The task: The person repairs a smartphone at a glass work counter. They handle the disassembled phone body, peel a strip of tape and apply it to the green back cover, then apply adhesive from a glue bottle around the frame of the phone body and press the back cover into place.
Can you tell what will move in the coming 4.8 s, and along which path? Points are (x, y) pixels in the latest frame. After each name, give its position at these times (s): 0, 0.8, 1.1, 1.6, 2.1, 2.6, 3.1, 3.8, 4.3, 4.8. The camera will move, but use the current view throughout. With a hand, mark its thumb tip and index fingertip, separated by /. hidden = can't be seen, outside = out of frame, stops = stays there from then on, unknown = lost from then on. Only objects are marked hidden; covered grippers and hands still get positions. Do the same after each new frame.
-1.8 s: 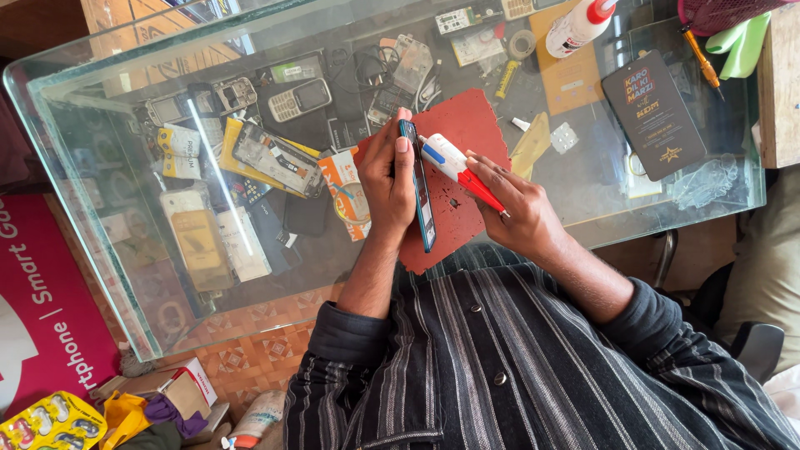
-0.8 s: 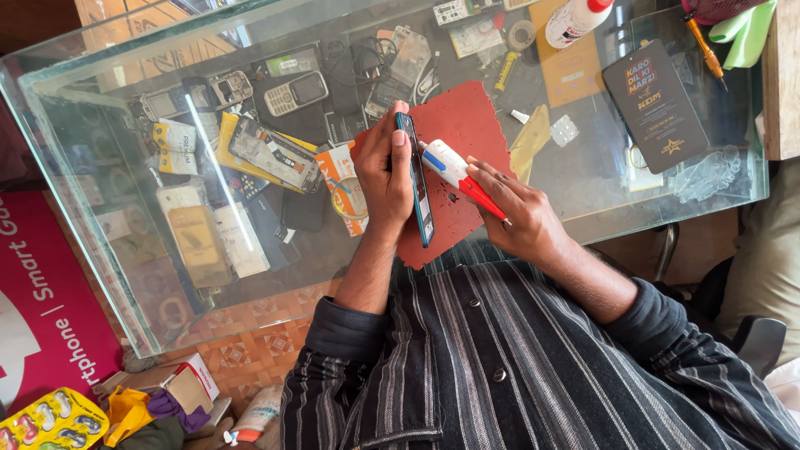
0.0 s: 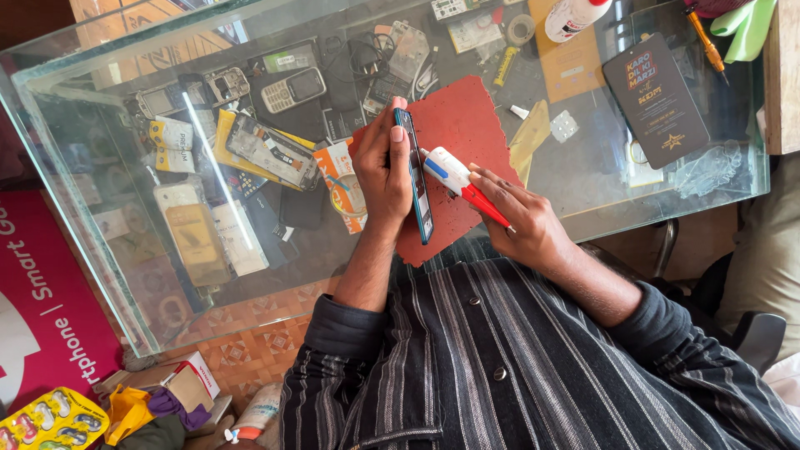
red and white glue tube: (468, 188) (470, 196) (471, 199) (473, 205) (475, 212) (479, 218) (482, 224) (484, 232) (487, 238) (491, 244)
right hand: (483, 210)/(474, 172) (488, 220)/(477, 180) (490, 223)/(478, 183) (492, 226)/(481, 188) (494, 231)/(481, 196) (495, 237)/(483, 204) (499, 241)/(486, 210) (502, 249)/(489, 219) (503, 256)/(491, 224) (510, 263)/(494, 232)

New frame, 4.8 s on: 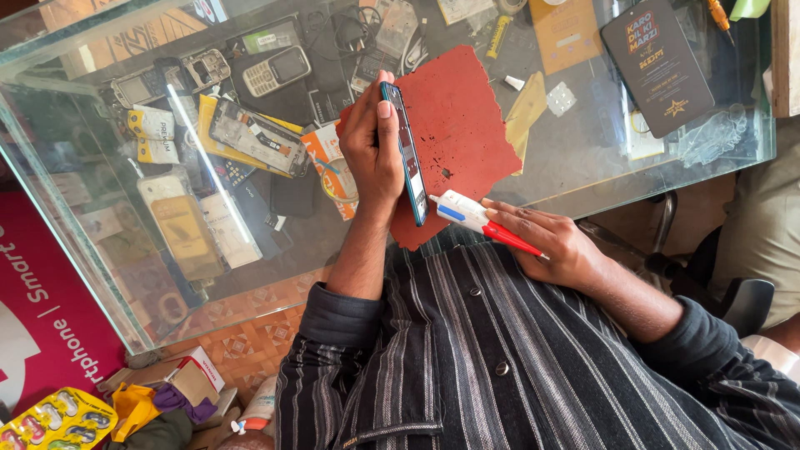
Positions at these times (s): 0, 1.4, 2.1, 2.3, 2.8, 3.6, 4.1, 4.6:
red and white glue tube: (489, 224) (516, 164) (469, 144) (463, 139) (463, 140) (462, 142) (463, 146) (463, 154)
right hand: (510, 243)/(492, 211) (517, 183)/(526, 145) (475, 167)/(481, 131) (469, 163)/(473, 124) (472, 163)/(473, 125) (479, 166)/(472, 128) (479, 171)/(473, 134) (479, 179)/(472, 140)

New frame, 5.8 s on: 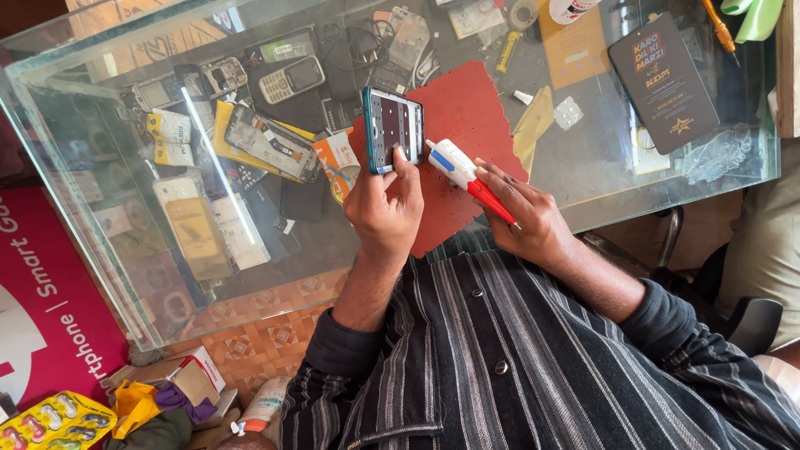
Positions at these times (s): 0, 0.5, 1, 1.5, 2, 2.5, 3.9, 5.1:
blue smartphone body: (394, 130) (393, 130) (394, 131) (393, 131) (368, 136) (397, 145) (421, 146) (430, 152)
red and white glue tube: (472, 181) (474, 188) (476, 195) (477, 199) (534, 174) (464, 190) (509, 125) (502, 83)
left hand: (402, 152)/(393, 149) (403, 152)/(391, 147) (402, 151)/(391, 148) (402, 152)/(391, 149) (359, 153)/(341, 137) (304, 183)/(335, 138) (361, 170)/(398, 166) (417, 167)/(405, 119)
right hand: (485, 205)/(481, 170) (490, 212)/(482, 174) (491, 218)/(483, 179) (488, 222)/(483, 185) (533, 192)/(547, 155) (486, 194)/(461, 174) (528, 131)/(508, 114) (534, 92)/(491, 62)

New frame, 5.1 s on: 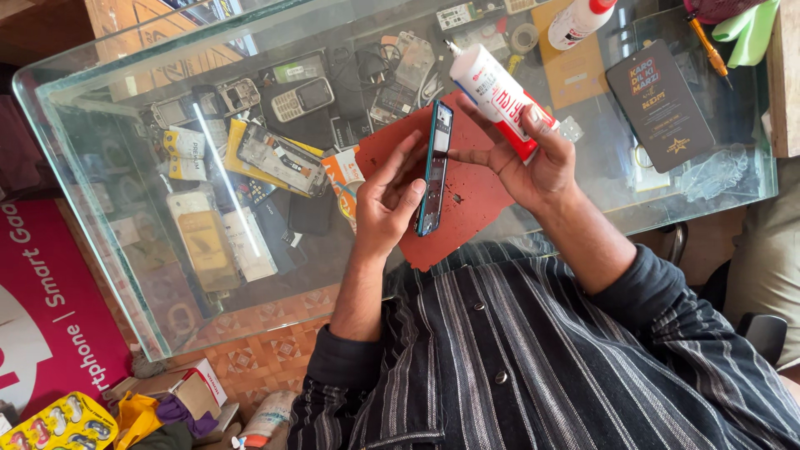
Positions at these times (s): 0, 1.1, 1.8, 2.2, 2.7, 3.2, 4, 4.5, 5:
red and white glue tube: (504, 104) (498, 159) (498, 162) (497, 165) (496, 170) (496, 175) (496, 187) (495, 194) (494, 202)
right hand: (535, 113)/(493, 84) (498, 180)/(512, 146) (497, 179)/(507, 147) (497, 183)/(505, 154) (497, 187)/(505, 158) (497, 192)/(505, 164) (498, 204)/(503, 176) (498, 212)/(503, 185) (501, 221)/(502, 191)

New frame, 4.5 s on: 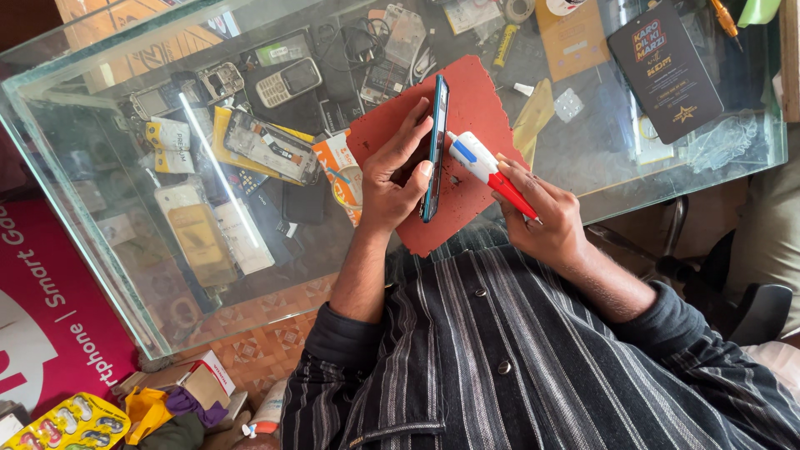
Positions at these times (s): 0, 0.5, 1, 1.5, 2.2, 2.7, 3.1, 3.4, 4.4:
red and white glue tube: (494, 174) (493, 182) (493, 192) (493, 199) (495, 210) (496, 217) (496, 222) (497, 225) (499, 236)
right hand: (498, 192)/(502, 163) (501, 201)/(501, 170) (501, 211)/(501, 181) (502, 219)/(502, 189) (501, 231)/(502, 199) (501, 236)/(504, 205) (503, 238)/(502, 207) (505, 239)/(503, 210) (507, 253)/(501, 225)

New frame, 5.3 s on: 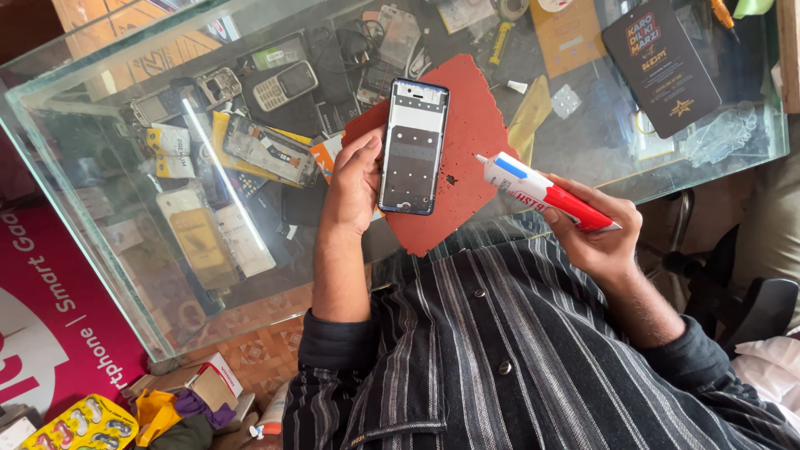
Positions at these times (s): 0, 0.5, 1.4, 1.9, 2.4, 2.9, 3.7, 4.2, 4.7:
blue smartphone body: (414, 148) (395, 125) stops
red and white glue tube: (549, 194) (520, 215) (507, 209) (508, 209) (510, 207) (509, 206) (512, 201) (513, 199) (536, 182)
left hand: (370, 139)/(399, 123) (364, 160)/(364, 112) (369, 174)/(360, 117) (373, 173)/(360, 118) (377, 175)/(366, 118) (376, 175)/(365, 120) (379, 175)/(366, 117) (379, 174)/(365, 117) (365, 166)/(365, 112)
right hand: (547, 206)/(554, 175) (523, 231)/(527, 194) (511, 226)/(514, 191) (511, 226)/(514, 190) (513, 224)/(519, 189) (512, 222)/(519, 189) (516, 219)/(522, 185) (515, 216)/(521, 182) (538, 199)/(550, 164)

